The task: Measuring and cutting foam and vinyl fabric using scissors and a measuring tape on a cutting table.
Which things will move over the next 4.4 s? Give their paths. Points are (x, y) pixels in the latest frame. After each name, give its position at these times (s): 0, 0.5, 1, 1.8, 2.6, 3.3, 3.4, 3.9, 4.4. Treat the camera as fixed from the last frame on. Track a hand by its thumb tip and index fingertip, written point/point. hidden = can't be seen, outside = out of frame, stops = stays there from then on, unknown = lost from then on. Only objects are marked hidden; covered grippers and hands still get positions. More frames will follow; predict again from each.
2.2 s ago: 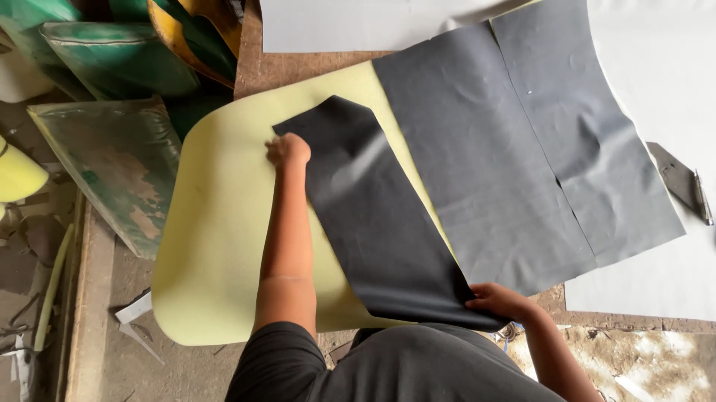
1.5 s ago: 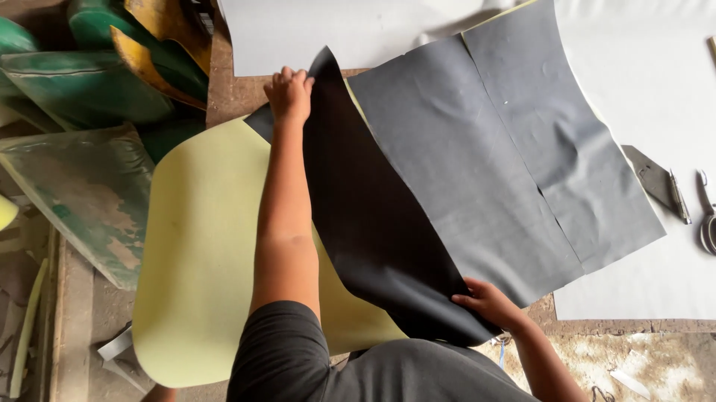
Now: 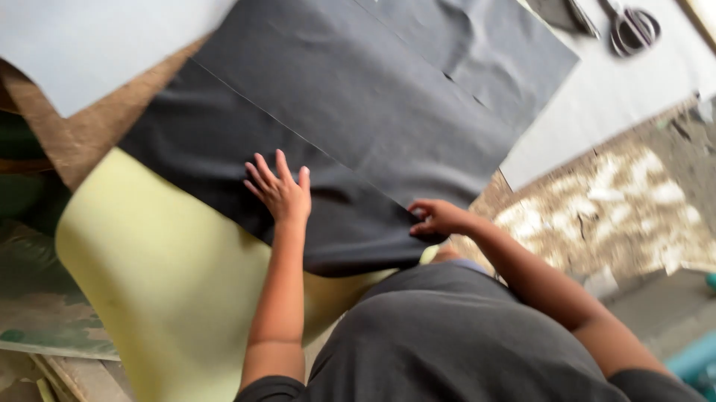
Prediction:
narrow black vinyl panel: (274, 179) (275, 182) (275, 176) (283, 191) (316, 208) stops
large yellow foam sheet: (168, 279) (168, 279) (168, 279) (168, 279) (168, 279) (189, 275) (188, 275) (195, 274) (202, 279)
dark-handled scissors: (626, 25) (626, 25) (626, 25) (626, 25) (627, 29) (485, 313) (461, 348) (448, 376) (435, 378)
left hand: (303, 171)/(278, 152) (393, 291)/(396, 268) (393, 291)/(392, 274) (397, 259)/(376, 232) (406, 259)/(383, 234) (359, 303)/(355, 304) (367, 300)/(364, 303) (359, 299)/(366, 281) (371, 329)/(374, 321)
right hand: (411, 233)/(409, 213) (423, 233)/(421, 218) (421, 237)/(419, 224) (535, 125)/(537, 121) (606, 57)/(626, 43) (470, 312)/(465, 287) (449, 343)/(443, 318) (434, 373)/(434, 350) (421, 373)/(423, 349)

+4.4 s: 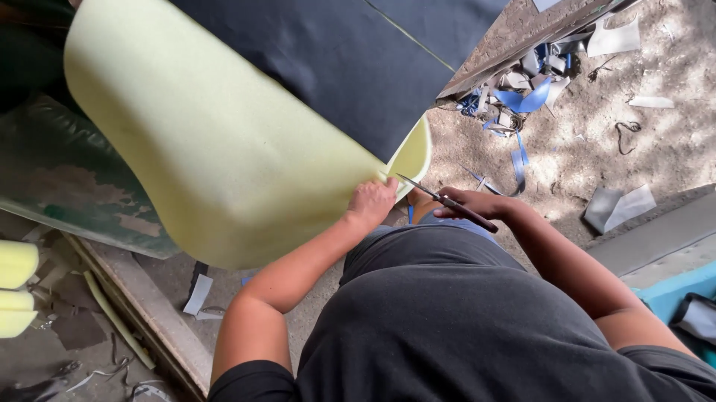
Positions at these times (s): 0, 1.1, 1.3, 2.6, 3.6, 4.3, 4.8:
large yellow foam sheet: (218, 140) (218, 143) (210, 143) (209, 139) (190, 120) (174, 112) (156, 103)
dark-handled scissors: (447, 203) (397, 167) (394, 164) (341, 131) (323, 108) (279, 85) (244, 59)
left hand: (385, 191)/(388, 183) (394, 205)/(387, 199) (393, 204)/(387, 202) (361, 173)/(355, 168) (326, 136)/(315, 136) (302, 156)/(293, 158) (289, 167)/(281, 170)
right hand: (433, 213)/(437, 202) (394, 179)/(401, 179) (401, 179)/(409, 179) (324, 125)/(342, 138) (321, 132)/(340, 139) (276, 92)/(296, 101) (239, 59)/(264, 74)

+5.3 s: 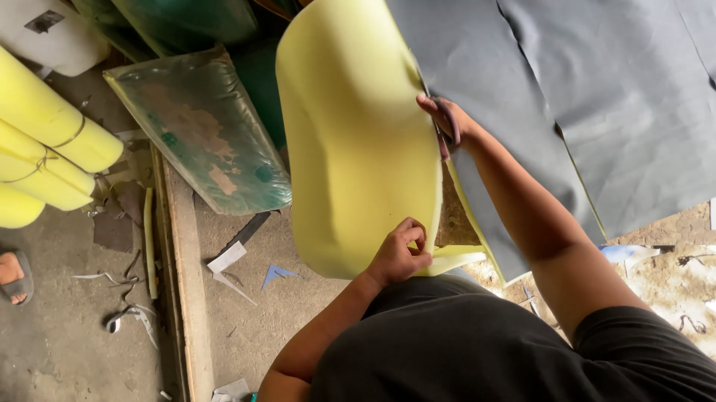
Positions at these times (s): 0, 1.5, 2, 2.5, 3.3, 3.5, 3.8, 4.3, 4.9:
narrow black vinyl panel: (492, 112) (492, 112) (492, 112) (492, 112) (477, 121) (475, 93) (471, 77) stops
wide black vinyl panel: (626, 106) (626, 106) (626, 106) (626, 106) (626, 106) (626, 106) (626, 106) (576, 74) (598, 36)
large yellow foam sheet: (360, 145) (626, 191) stops
wide yellow foam offcut: hidden (235, 166) (333, 162) stops
dark-handled scissors: (440, 117) (399, 24) (559, 267) (531, 316) (546, 300) (538, 300) (556, 299) (642, 222) (529, 314)
left hand: (427, 258)/(417, 255) (221, 239)/(214, 231) (450, 170)/(474, 148) (497, 253)/(524, 256) (519, 225)/(516, 227) (472, 112)/(467, 100) (502, 187)/(513, 180) (474, 249)/(516, 239) (477, 250)/(512, 254)
right hand: (414, 100)/(420, 124) (391, 9)/(395, 37) (556, 248)/(556, 249) (535, 302)/(531, 303) (551, 285)/(549, 286) (540, 287)/(538, 288) (558, 281)/(560, 285) (636, 222)/(652, 221) (526, 296)/(527, 301)

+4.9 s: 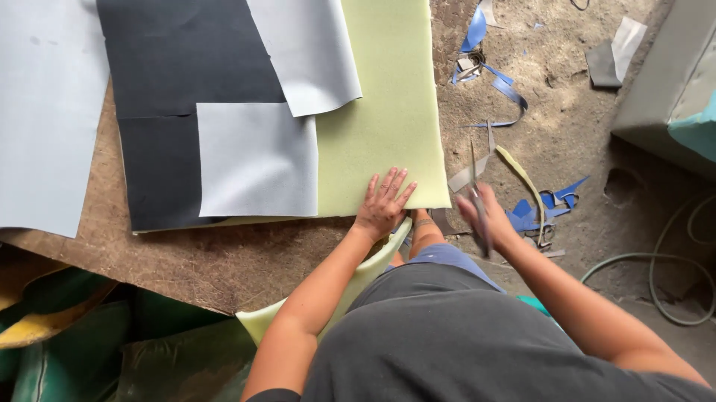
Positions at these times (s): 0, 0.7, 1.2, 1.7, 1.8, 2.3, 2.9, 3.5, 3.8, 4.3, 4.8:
dark-handled scissors: (478, 201) (445, 233) (443, 208) (439, 156) (437, 149) (433, 128) (427, 79) (430, 37) (428, 24) (430, 2) (501, 46)
left hand: (404, 207)/(418, 184) (413, 202)/(430, 186) (421, 207)/(433, 191) (418, 208)/(431, 193) (417, 206)/(431, 191) (413, 208)/(427, 192) (408, 209)/(421, 192) (400, 215)/(410, 195) (399, 211)/(410, 194) (396, 211)/(409, 194) (333, 175)/(327, 158)
right hand: (459, 199)/(467, 193) (434, 217)/(428, 228) (424, 190)/(420, 205) (412, 139)/(420, 154) (409, 135)/(420, 150) (397, 106)/(404, 125) (387, 58)/(406, 80) (403, 10)/(418, 28) outside/(419, 21) outside/(433, 7) (491, 36)/(493, 46)

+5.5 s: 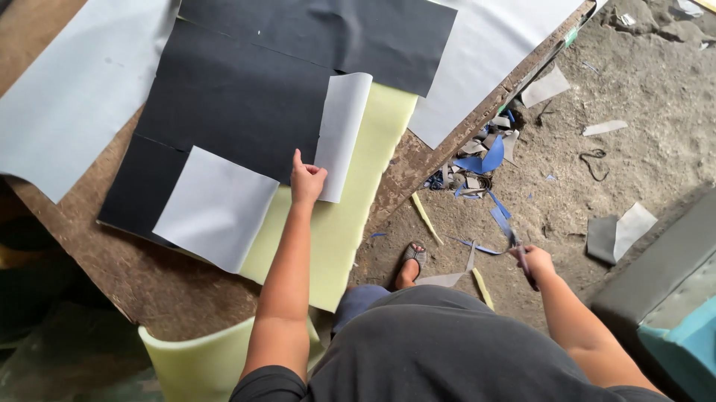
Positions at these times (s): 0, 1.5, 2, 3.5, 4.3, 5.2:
narrow black vinyl panel: (196, 204) (195, 217) (198, 208) (225, 201) (234, 229) (186, 125)
wide black vinyl panel: (263, 106) (287, 124) (287, 124) (287, 124) (287, 124) (296, 81)
black vinyl panel with curved edge: (336, 33) (336, 33) (336, 33) (336, 33) (336, 33) outside
large yellow foam sheet: (347, 212) (347, 212) (347, 212) (347, 212) (347, 212) outside
dark-handled scissors: (521, 257) (513, 246) (511, 250) (376, 148) outside outside
left hand: (320, 171)/(297, 151) (199, 242)/(161, 245) (223, 228)/(180, 242) (267, 239)/(265, 220) (265, 256)/(233, 268) (170, 211)/(126, 213)
right hand: (505, 251)/(515, 252) (499, 249)/(509, 252) (494, 252)/(504, 251) (365, 157)/(374, 140) (390, 7)/outside outside

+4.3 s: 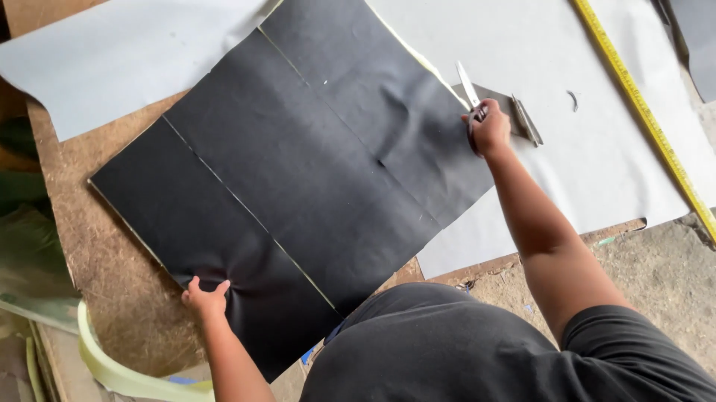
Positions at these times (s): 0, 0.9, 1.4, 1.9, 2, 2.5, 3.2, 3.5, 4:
narrow black vinyl panel: (213, 240) (191, 211) (554, 152) outside outside outside outside stops
wide black vinyl panel: (300, 168) (331, 165) (594, 154) outside outside outside outside stops
black vinyl panel with curved edge: (380, 100) (434, 102) outside outside outside outside outside stops
large yellow foam sheet: (420, 58) (471, 30) (542, 300) outside outside outside outside stops
dark-handled scissors: (473, 106) (541, 120) outside outside outside outside outside outside (679, 148)
left hand: (228, 278)/(195, 273) (141, 257)/(94, 254) (444, 215)/(428, 196) outside outside outside (611, 114)/(605, 100) (546, 212)/(544, 202) (517, 289)/(516, 281)
right hand: (463, 114)/(482, 104) (539, 127)/(547, 108) outside outside outside outside outside outside (666, 160)/(681, 139)

